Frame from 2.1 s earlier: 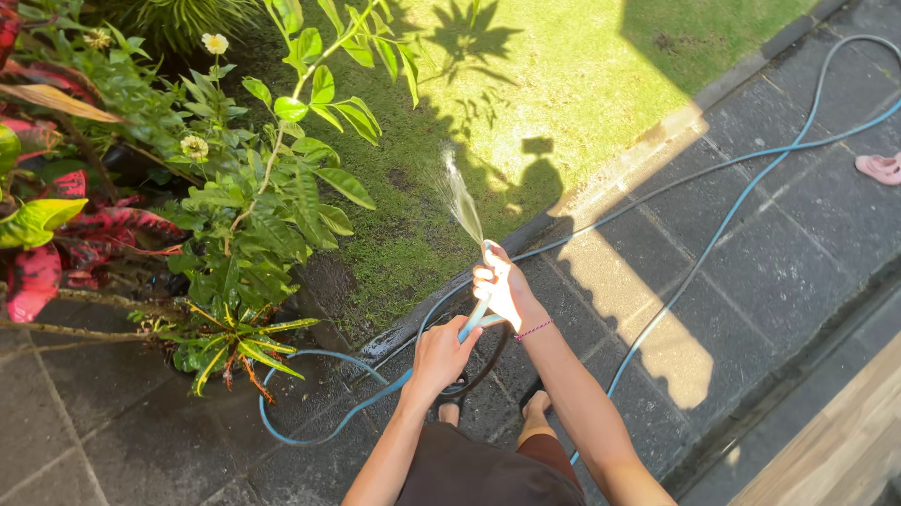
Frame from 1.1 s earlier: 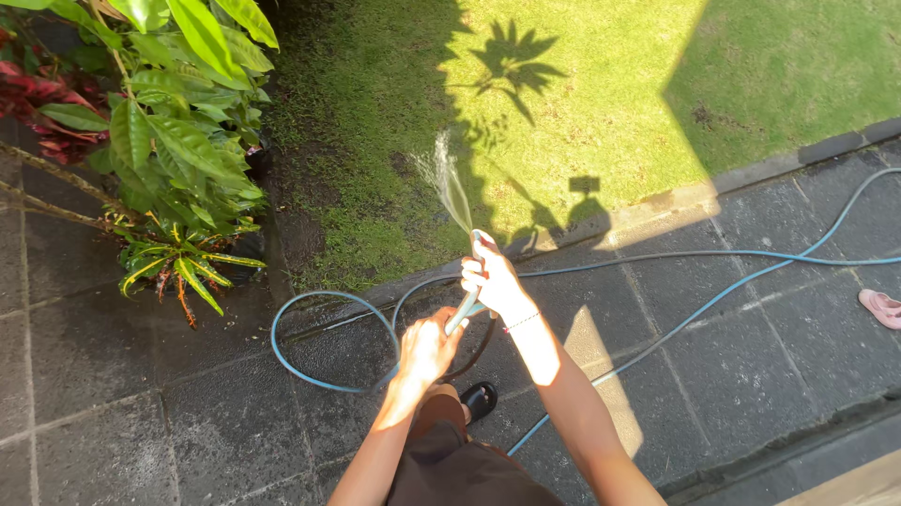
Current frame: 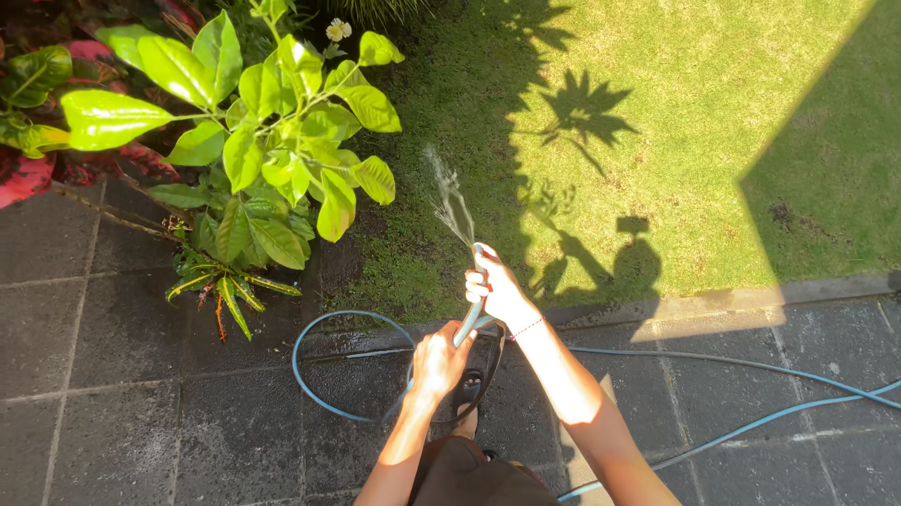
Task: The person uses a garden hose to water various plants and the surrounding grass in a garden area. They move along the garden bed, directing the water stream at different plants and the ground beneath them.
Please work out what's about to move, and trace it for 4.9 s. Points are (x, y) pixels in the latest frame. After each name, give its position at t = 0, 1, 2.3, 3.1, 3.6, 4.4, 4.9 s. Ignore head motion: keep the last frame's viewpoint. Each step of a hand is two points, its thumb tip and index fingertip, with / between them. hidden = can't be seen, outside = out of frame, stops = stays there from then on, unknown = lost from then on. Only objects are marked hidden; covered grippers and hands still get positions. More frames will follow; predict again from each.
blue garden hose: (469, 322) (513, 266) (560, 234) (553, 159) (543, 123) (548, 109) (580, 86)
left hand: (473, 333)/(465, 328) (526, 271)/(516, 273) (575, 235)/(566, 236) (570, 151)/(561, 156) (556, 117)/(548, 120) (565, 97)/(557, 101) (602, 72)/(588, 74)
right hand: (480, 255)/(474, 248) (506, 205)/(499, 200) (542, 177)/(539, 173) (541, 118)/(542, 119) (528, 80)/(526, 81) (534, 75)/(529, 75) (560, 56)/(556, 55)

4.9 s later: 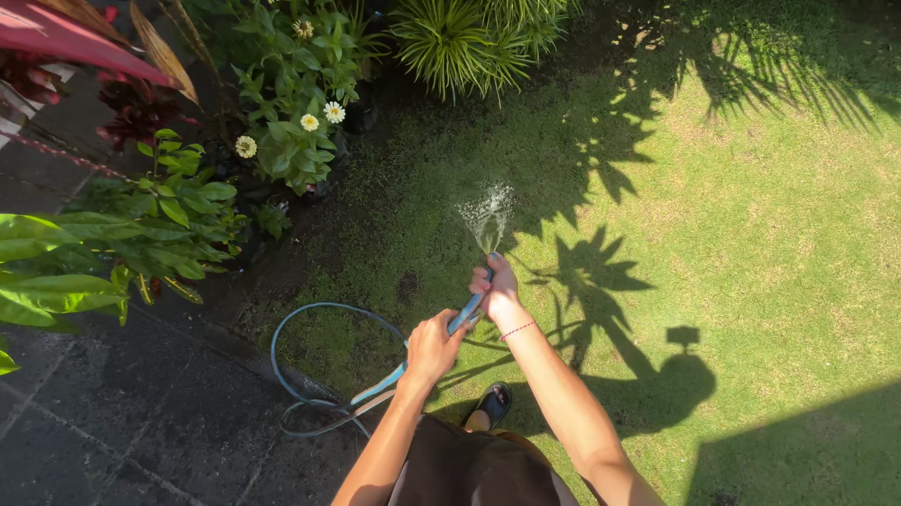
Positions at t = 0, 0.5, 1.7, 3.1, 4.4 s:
blue garden hose: (465, 313) (496, 316) (492, 278) (476, 172) (499, 112)
left hand: (463, 330)/(458, 317) (501, 330)/(493, 320) (499, 284)/(486, 276) (489, 169)/(472, 175) (515, 98)/(506, 110)
right hand: (491, 258)/(491, 253) (517, 259)/(517, 263) (509, 228)/(508, 226) (455, 127)/(452, 125) (457, 90)/(452, 94)

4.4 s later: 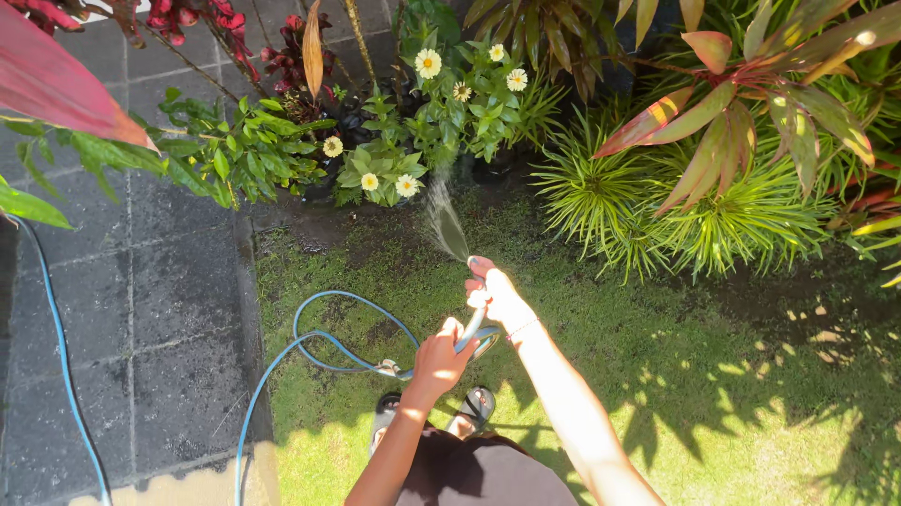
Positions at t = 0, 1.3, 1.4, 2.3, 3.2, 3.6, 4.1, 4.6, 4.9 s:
blue garden hose: (472, 327) (433, 353) (426, 354) (394, 343) (426, 340) (461, 334) (499, 324) (515, 315) (520, 316)
left hand: (477, 341)/(459, 342) (443, 367)/(427, 371) (435, 368)/(420, 372) (396, 358)/(379, 360) (430, 353)/(412, 354) (467, 348)/(450, 352) (506, 337)/(488, 335) (521, 330)/(505, 327) (525, 329)/(510, 326)
right hand: (474, 262)/(470, 259) (420, 286)/(423, 289) (411, 287)/(411, 286) (405, 275)/(409, 284) (433, 277)/(431, 274) (461, 272)/(458, 269) (504, 264)/(501, 262) (528, 256)/(525, 255) (533, 258)/(530, 255)

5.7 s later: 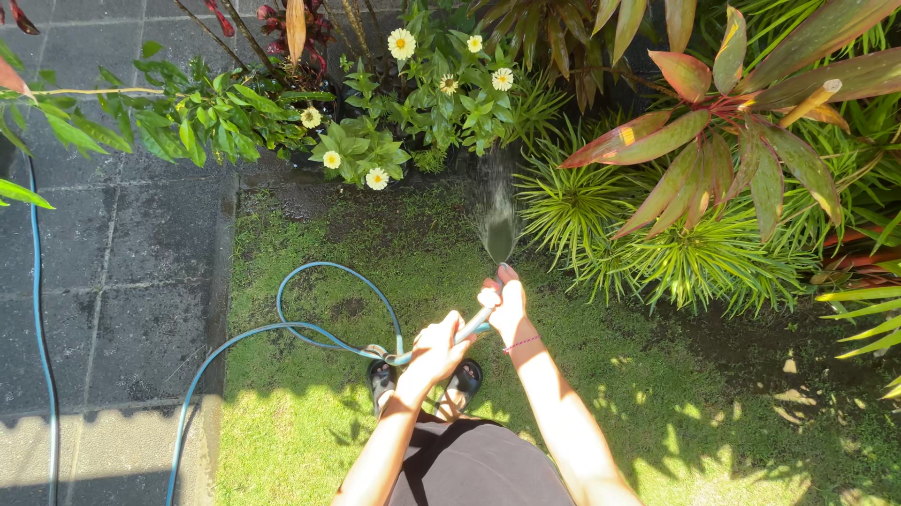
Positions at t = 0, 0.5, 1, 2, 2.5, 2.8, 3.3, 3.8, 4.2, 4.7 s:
blue garden hose: (474, 322) (469, 321) (463, 328) (443, 337) (446, 339) (450, 336) (465, 330) (466, 331) (439, 337) (413, 361)
left hand: (472, 336)/(459, 331) (468, 338)/(452, 333) (463, 344)/(446, 343) (448, 354)/(430, 356) (450, 356)/(430, 359) (452, 352)/(431, 354) (467, 344)/(452, 342) (463, 348)/(445, 345) (446, 355)/(428, 353) (418, 382)/(397, 378)
right hand: (504, 269)/(500, 263) (498, 269)/(498, 269) (482, 269)/(476, 261) (454, 273)/(453, 274) (453, 273)/(451, 273) (465, 271)/(463, 269) (489, 251)/(482, 244) (493, 272)/(490, 273) (437, 274)/(439, 276) (397, 302)/(400, 304)

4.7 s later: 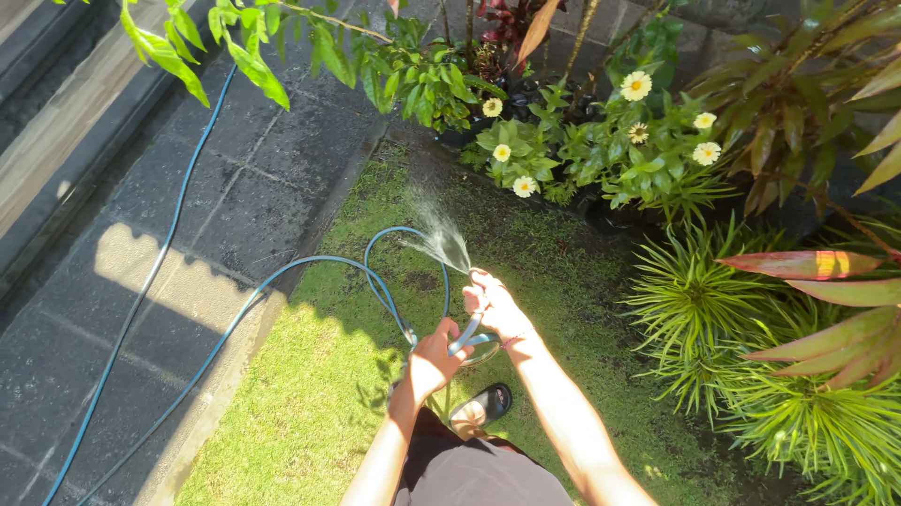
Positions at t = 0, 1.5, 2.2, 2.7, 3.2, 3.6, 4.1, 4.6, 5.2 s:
blue garden hose: (469, 330) (378, 313) (426, 323) (477, 354) (524, 405) (575, 469) outside outside outside
left hand: (470, 349)/(453, 337) (368, 319)/(363, 338) (417, 330)/(403, 341) (468, 365)/(449, 362) (520, 422)/(496, 413) (578, 493)/(548, 473) outside outside outside
right hand: (476, 274)/(478, 277) (406, 261)/(404, 260) (471, 288)/(462, 293) (524, 335)/(521, 336) (567, 391)/(560, 397) (617, 456)/(610, 462) outside (639, 501)/(634, 501) outside

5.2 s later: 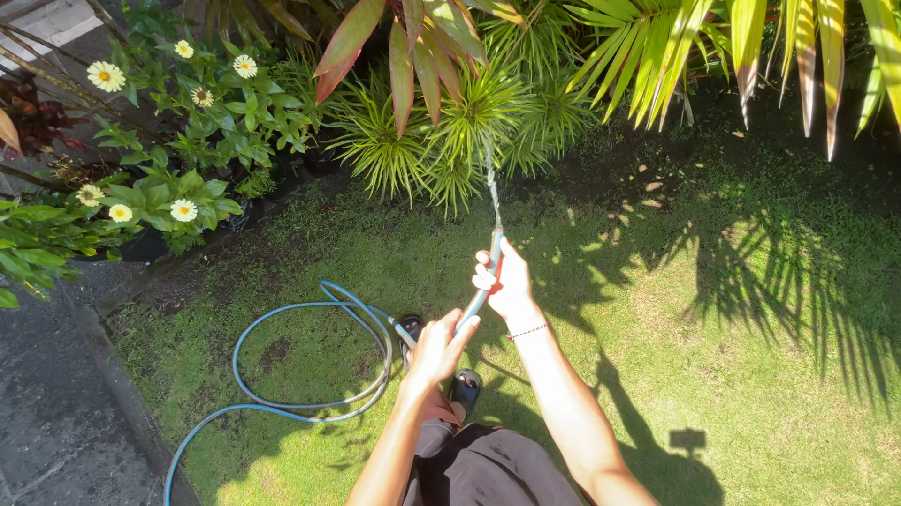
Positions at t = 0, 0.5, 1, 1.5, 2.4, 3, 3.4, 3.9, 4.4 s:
blue garden hose: (473, 306) (454, 278) (416, 235) (377, 220) (375, 218) (433, 177) (468, 160) (495, 148) (502, 138)
left hand: (474, 321)/(456, 336) (447, 295)/(432, 315) (406, 250)/(398, 273) (368, 228)/(361, 253) (368, 226)/(361, 249) (424, 183)/(406, 208) (459, 167)/(448, 190) (490, 157)/(475, 180) (494, 145)/(475, 172)
right hand: (504, 240)/(494, 241) (489, 211)/(492, 237) (455, 179)/(453, 198) (422, 169)/(417, 188) (414, 166)/(410, 182) (487, 128)/(477, 147) (528, 109)/(516, 130) (547, 91)/(539, 111) (556, 86)/(549, 107)

